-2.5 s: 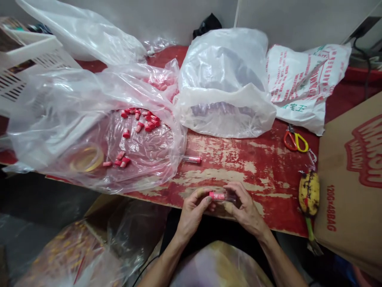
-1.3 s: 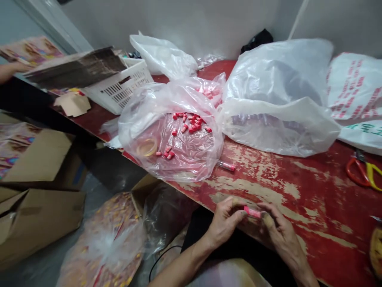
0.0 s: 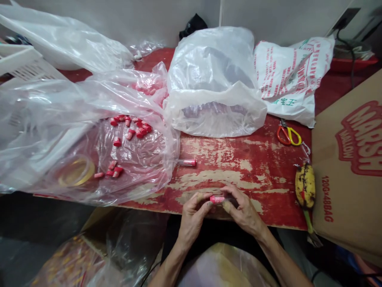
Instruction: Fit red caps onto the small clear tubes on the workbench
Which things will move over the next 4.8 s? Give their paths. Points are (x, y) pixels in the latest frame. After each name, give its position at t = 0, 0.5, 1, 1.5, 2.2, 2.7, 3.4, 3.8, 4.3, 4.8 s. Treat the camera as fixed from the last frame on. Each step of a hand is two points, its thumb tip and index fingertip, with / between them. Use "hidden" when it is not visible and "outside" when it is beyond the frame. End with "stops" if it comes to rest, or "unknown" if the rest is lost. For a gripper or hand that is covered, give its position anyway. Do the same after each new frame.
clear tube with red cap: (219, 199) (219, 201) (220, 201) (220, 204) (221, 202) (221, 201) (234, 194) (235, 189) stops
left hand: (212, 202)/(213, 197) (210, 202)/(210, 198) (209, 205)/(212, 199) (212, 207)/(215, 202) (210, 204)/(213, 201) (212, 206)/(216, 200) (201, 198)/(204, 190) (199, 197)/(202, 192) (203, 198)/(203, 195) (198, 196)/(203, 200)
right hand: (223, 201)/(219, 192) (222, 208)/(217, 199) (222, 201)/(222, 204) (224, 198)/(225, 205) (223, 204)/(222, 201) (225, 198)/(223, 198) (231, 192)/(232, 193) (232, 185)/(235, 190) (235, 182)/(236, 190) (225, 182)/(229, 189)

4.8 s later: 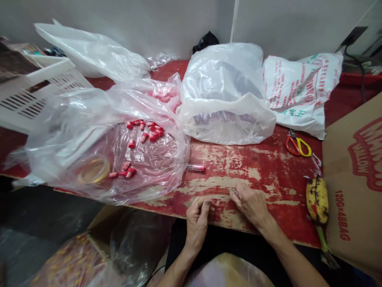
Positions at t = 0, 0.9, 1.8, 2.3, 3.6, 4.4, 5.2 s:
clear tube with red cap: (242, 197) (239, 192) (236, 184) hidden (226, 178) (210, 159) (199, 160)
left hand: (208, 200)/(213, 205) (209, 200)/(212, 202) (209, 204)/(213, 208) (207, 203)/(211, 205) (208, 203)/(212, 201) (166, 186)/(171, 183) (125, 140)/(122, 141)
right hand: (235, 189)/(238, 196) (242, 183)/(244, 189) (232, 180)/(236, 182) (229, 172)/(231, 177) (224, 177)/(227, 178) (208, 159)/(210, 158) (224, 124)/(222, 125)

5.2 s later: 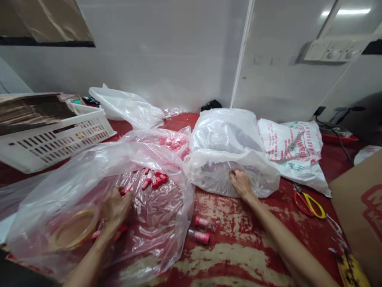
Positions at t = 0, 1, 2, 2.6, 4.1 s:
red cap with pink insert: (126, 191) (216, 258) (245, 284) (243, 284) (243, 286)
small clear tube: hidden (246, 195) (264, 284) outside outside
left hand: (132, 188)/(128, 187) (219, 268)/(213, 256) outside/(234, 273) outside/(236, 277) outside/(239, 275)
right hand: (233, 173)/(230, 174) (250, 199)/(245, 197) outside/(253, 278) outside/(247, 286) outside

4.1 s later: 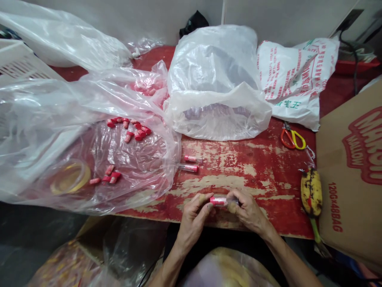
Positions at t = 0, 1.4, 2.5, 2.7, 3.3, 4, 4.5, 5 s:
red cap with pink insert: (218, 201) (216, 199) (217, 202) (215, 199) (216, 201) (216, 204) (232, 194) (236, 192)
small clear tube: (230, 202) (227, 199) (225, 201) (226, 198) (227, 200) (225, 203) (239, 196) (238, 196)
left hand: (212, 204)/(216, 195) (209, 203)/(212, 195) (209, 204)/(213, 197) (208, 202)/(212, 196) (210, 204)/(213, 198) (209, 205)/(213, 200) (202, 199)/(205, 189) (202, 199)/(204, 191)
right hand: (226, 200)/(229, 205) (226, 200)/(227, 203) (231, 196)/(231, 207) (229, 201)/(227, 200) (230, 200)/(228, 203) (228, 202)/(228, 206) (231, 193)/(236, 198) (231, 188)/(236, 194)

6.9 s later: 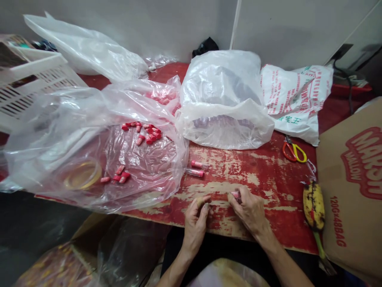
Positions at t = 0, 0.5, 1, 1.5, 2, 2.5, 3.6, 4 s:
red cap with pink insert: (236, 195) (229, 200) (223, 207) (225, 209) (229, 206) (233, 202) (227, 215) (227, 214)
small clear tube: (239, 199) (238, 199) (234, 209) (219, 208) (230, 204) (241, 200) (237, 215) (237, 214)
left hand: (208, 204)/(211, 198) (210, 206)/(214, 200) (215, 210)/(218, 202) (215, 212)/(219, 203) (205, 205)/(208, 199) (210, 208)/(212, 200) (219, 220)/(224, 212) (222, 219)/(223, 211)
right hand: (230, 192)/(233, 195) (238, 202)/(234, 196) (229, 215)/(225, 207) (229, 203)/(229, 207) (232, 199)/(230, 206) (235, 194)/(235, 202) (232, 216)/(228, 212) (233, 219)/(233, 213)

